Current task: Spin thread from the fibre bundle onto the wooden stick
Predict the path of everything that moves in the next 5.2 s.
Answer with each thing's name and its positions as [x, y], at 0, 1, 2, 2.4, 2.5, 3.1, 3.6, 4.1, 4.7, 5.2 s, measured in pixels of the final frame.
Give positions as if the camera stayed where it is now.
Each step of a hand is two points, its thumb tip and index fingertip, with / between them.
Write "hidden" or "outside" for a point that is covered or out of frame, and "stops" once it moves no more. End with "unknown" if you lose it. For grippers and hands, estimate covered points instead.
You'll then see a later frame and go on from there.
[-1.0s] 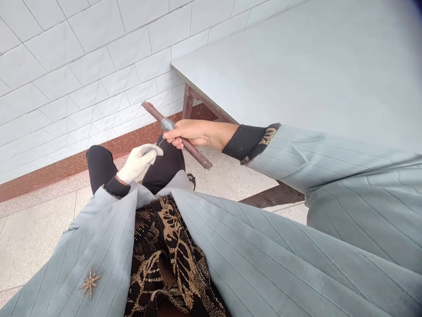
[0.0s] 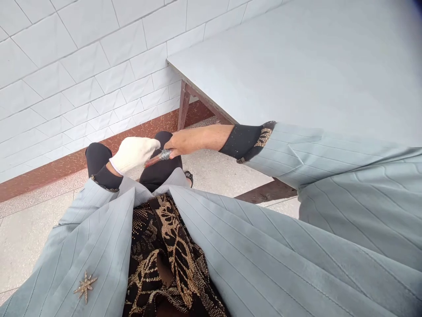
wooden stick wound with grey thread: [171, 152] [172, 133] [174, 159] [167, 117] [173, 117] [171, 158] [174, 134] [174, 157] [173, 147] [166, 137]
left hand: [153, 149]/[153, 151] [155, 156]/[157, 159] [146, 144]/[151, 146] [160, 154]/[161, 159] [161, 156]/[162, 161] [149, 144]/[153, 147] [147, 149]/[153, 151] [151, 149]/[155, 153] [157, 156]/[158, 158] [150, 148]/[153, 152]
right hand: [171, 156]/[172, 154] [173, 139]/[175, 139] [179, 161]/[182, 163] [165, 126]/[168, 129] [169, 124]/[172, 125] [173, 162]/[176, 162] [175, 139]/[177, 140] [172, 163]/[183, 159] [175, 150]/[182, 152] [167, 146]/[174, 148]

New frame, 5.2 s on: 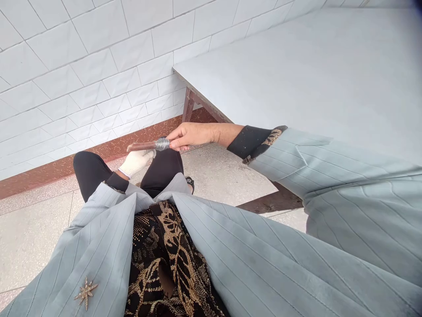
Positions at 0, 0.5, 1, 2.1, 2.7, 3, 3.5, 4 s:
wooden stick wound with grey thread: [168, 143] [176, 149] [173, 127] [171, 123] [180, 158] [167, 130] [178, 153] [172, 118]
left hand: [152, 153]/[155, 157] [158, 160]/[159, 163] [160, 157]/[162, 162] [162, 160]/[164, 166] [157, 156]/[159, 160] [157, 156]/[159, 160] [159, 160]/[160, 165] [161, 158]/[162, 164]
right hand: [169, 151]/[176, 154] [178, 153]/[180, 154] [166, 130]/[173, 139] [163, 125]/[172, 133] [183, 161]/[184, 162] [165, 139]/[167, 144] [181, 155]/[181, 156] [164, 121]/[165, 131]

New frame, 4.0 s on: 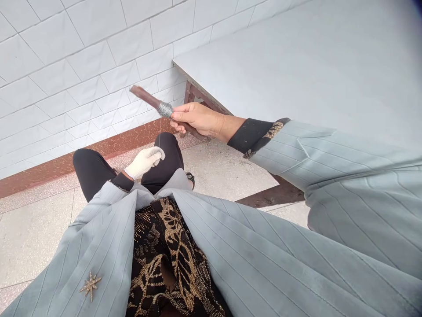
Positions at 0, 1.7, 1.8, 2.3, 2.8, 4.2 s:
wooden stick wound with grey thread: [171, 114] [168, 139] [169, 130] [178, 144] [169, 130] [178, 150]
right hand: [164, 118]/[165, 127] [166, 147]/[173, 151] [164, 133]/[172, 139] [181, 147]/[181, 148] [164, 137]/[172, 141] [179, 154]/[181, 155]

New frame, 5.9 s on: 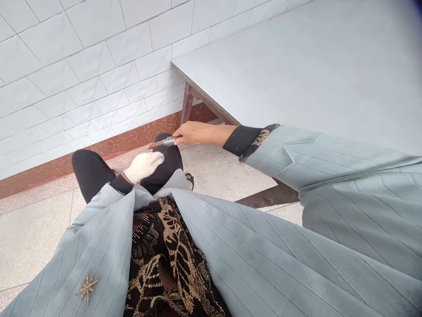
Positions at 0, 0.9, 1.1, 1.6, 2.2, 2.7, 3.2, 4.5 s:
wooden stick wound with grey thread: [174, 140] [174, 123] [176, 135] [168, 139] [175, 159] [182, 137] [180, 159] [180, 123]
left hand: [160, 159]/[161, 162] [159, 159]/[161, 162] [156, 157]/[157, 158] [159, 160]/[161, 165] [157, 150]/[159, 155] [160, 158]/[159, 160] [160, 144]/[160, 149] [162, 148]/[165, 155]
right hand: [175, 143]/[175, 144] [171, 127]/[174, 130] [178, 139]/[178, 140] [169, 147]/[171, 150] [180, 166]/[181, 163] [179, 148]/[183, 143] [188, 167]/[180, 166] [177, 137]/[175, 136]

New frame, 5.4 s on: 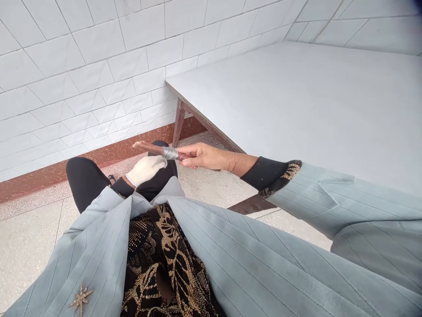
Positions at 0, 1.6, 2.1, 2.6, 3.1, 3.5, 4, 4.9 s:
wooden stick wound with grey thread: [177, 155] [185, 171] [183, 143] [182, 163] [184, 139] [185, 160] [187, 135] [180, 168]
right hand: [181, 167]/[173, 164] [191, 176]/[188, 175] [182, 151]/[178, 149] [190, 167]/[184, 169] [181, 148]/[180, 150] [190, 166]/[189, 167] [181, 137]/[181, 142] [183, 174]/[175, 173]

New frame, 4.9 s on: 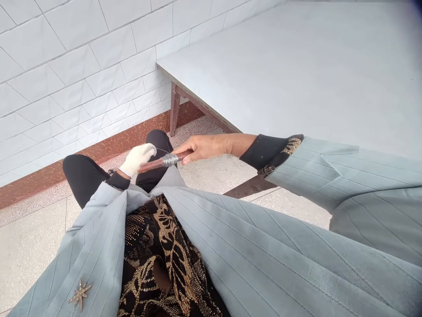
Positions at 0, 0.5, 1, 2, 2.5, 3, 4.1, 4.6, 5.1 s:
wooden stick wound with grey thread: [178, 158] [181, 145] [175, 142] [179, 130] [187, 162] [187, 120] [179, 131] [179, 160] [187, 116]
left hand: [152, 150]/[155, 155] [153, 154]/[156, 156] [161, 154]/[164, 159] [162, 157]/[164, 162] [160, 158]/[160, 161] [165, 161]/[167, 165] [162, 161]/[164, 163] [158, 154]/[162, 158] [158, 158]/[163, 160]
right hand: [181, 163]/[173, 163] [186, 150]/[184, 152] [174, 150]/[182, 155] [175, 137]/[176, 140] [190, 166]/[192, 168] [179, 120]/[185, 126] [179, 137]/[175, 137] [182, 166]/[172, 168] [179, 118]/[185, 123]

